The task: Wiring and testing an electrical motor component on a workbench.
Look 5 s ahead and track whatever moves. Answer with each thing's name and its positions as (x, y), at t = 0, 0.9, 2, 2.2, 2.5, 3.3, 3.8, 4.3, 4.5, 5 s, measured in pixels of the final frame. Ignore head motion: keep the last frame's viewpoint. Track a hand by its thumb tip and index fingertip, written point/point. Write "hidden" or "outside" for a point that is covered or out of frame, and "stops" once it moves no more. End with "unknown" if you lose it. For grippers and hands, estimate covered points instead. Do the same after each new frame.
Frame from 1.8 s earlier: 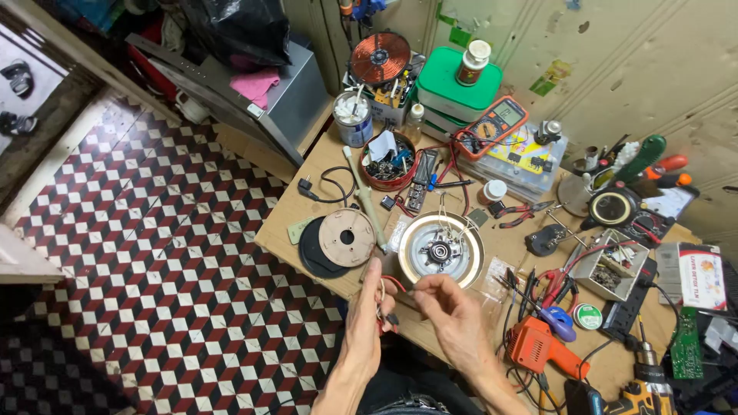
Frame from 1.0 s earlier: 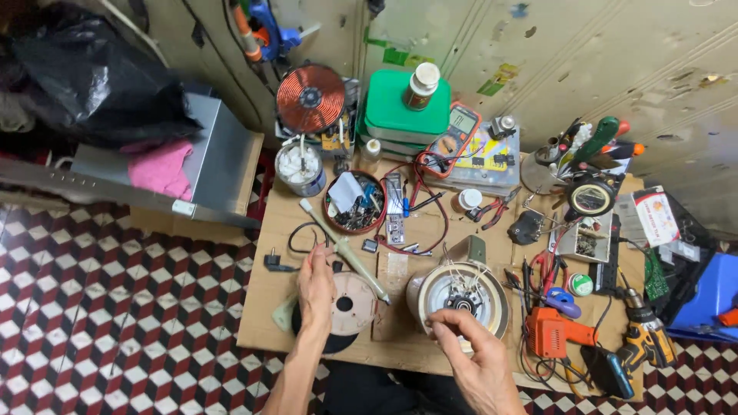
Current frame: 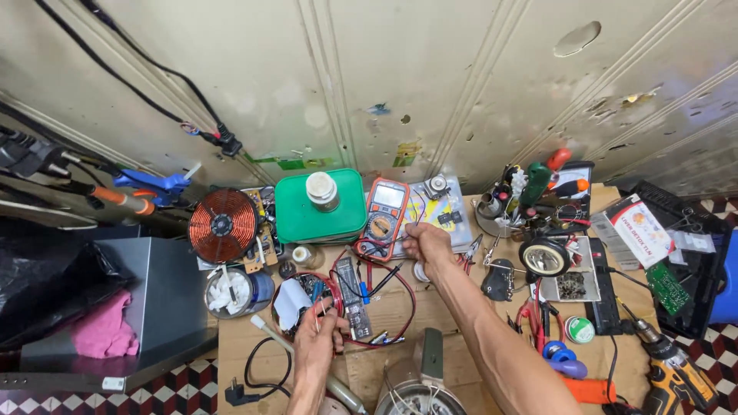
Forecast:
small black component with red and white wires: (323, 309) hidden (420, 292) stops
small metal switch with black and blue wires: (415, 219) (554, 280) outside outside outside outside outside outside outside outside
left hand: (332, 311)/(331, 301) (432, 225)/(406, 197) outside outside outside outside outside outside outside outside
right hand: (408, 227)/(407, 229) (559, 281)/(548, 270) outside outside outside outside outside outside outside outside

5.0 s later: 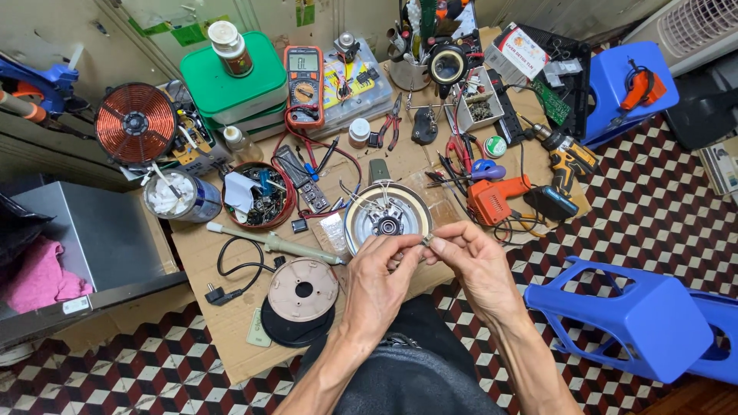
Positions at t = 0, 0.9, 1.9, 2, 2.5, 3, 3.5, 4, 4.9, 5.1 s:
right hand: (439, 242)/(434, 236) (438, 245)/(444, 219) (440, 247)/(434, 233) (440, 247)/(432, 232) (435, 248)/(429, 232) (437, 248)/(432, 232) (440, 245)/(438, 235) (432, 249)/(434, 239) (430, 254)/(440, 232) (425, 256)/(438, 237)

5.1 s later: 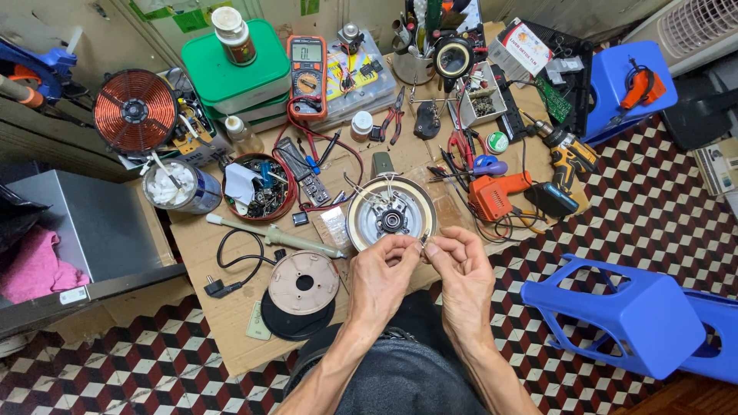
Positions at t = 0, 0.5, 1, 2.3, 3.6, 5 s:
small metal switch with black and blue wires: (423, 243) (424, 242) (425, 241) (419, 245) (410, 256) (412, 254)
left hand: (416, 245)/(415, 245) (421, 253)/(420, 248) (419, 250)/(416, 244) (414, 259)/(417, 252) (407, 270)/(405, 264) (408, 271)/(413, 268)
right hand: (431, 248)/(443, 230) (438, 247)/(448, 230) (434, 246)/(441, 225) (432, 248)/(425, 237) (421, 259)/(417, 248) (424, 253)/(421, 240)

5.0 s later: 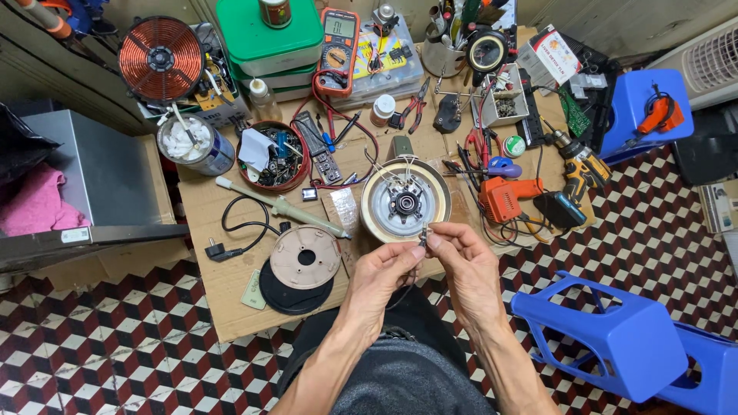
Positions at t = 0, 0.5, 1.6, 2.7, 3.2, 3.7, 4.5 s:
small metal switch with black and blue wires: (423, 239) (423, 242) (425, 245) (413, 237) (422, 238) (447, 221) (532, 175)
left hand: (418, 254)/(422, 252) (418, 253)/(416, 249) (418, 256)/(421, 257) (409, 257)/(414, 255) (418, 254)/(416, 243) (443, 236)/(439, 226) (538, 188)/(534, 180)
right hand: (435, 239)/(433, 227) (432, 249)/(432, 235) (439, 250)/(440, 238) (421, 243)/(417, 228) (435, 242)/(431, 230) (455, 230)/(448, 214) (529, 184)/(515, 171)

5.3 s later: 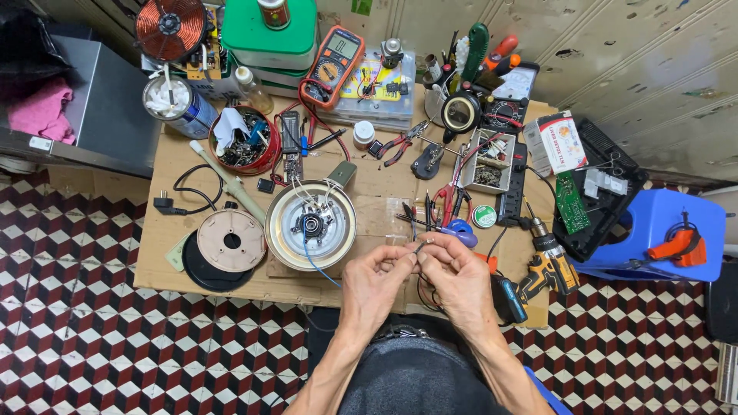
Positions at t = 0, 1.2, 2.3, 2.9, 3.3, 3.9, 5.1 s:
left hand: (411, 258)/(412, 256) (410, 254)/(413, 250) (404, 262)/(406, 260) (402, 266)/(407, 258) (406, 259)/(408, 238) (403, 257)/(409, 235) (415, 251)/(414, 238)
right hand: (424, 255)/(422, 237) (430, 246)/(425, 241) (435, 238)/(426, 237) (436, 235)/(428, 239) (432, 237)/(423, 240) (430, 235)/(424, 240) (424, 240)/(417, 229)

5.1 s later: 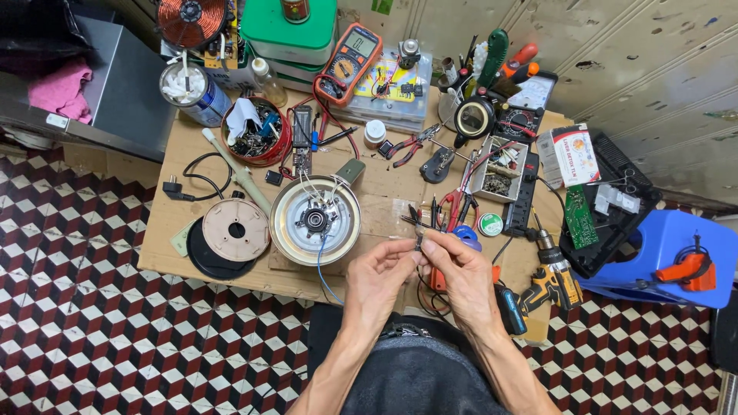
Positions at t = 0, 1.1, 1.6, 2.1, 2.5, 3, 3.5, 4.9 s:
small metal switch with black and blue wires: (419, 241) (422, 246) (427, 246) (428, 249) (431, 250) (431, 251) (283, 267) (254, 272)
left hand: (416, 257)/(416, 245) (417, 261)/(415, 247) (431, 255)/(423, 243) (430, 256)/(424, 248) (430, 258)/(426, 250) (431, 259)/(430, 251) (260, 259)/(275, 252) (213, 246)/(221, 237)
right hand: (426, 247)/(419, 235) (438, 245)/(432, 234) (443, 246)/(437, 239) (448, 245)/(440, 239) (450, 246)/(441, 240) (449, 248)/(439, 244) (389, 251)/(374, 270) (258, 293)/(267, 284)

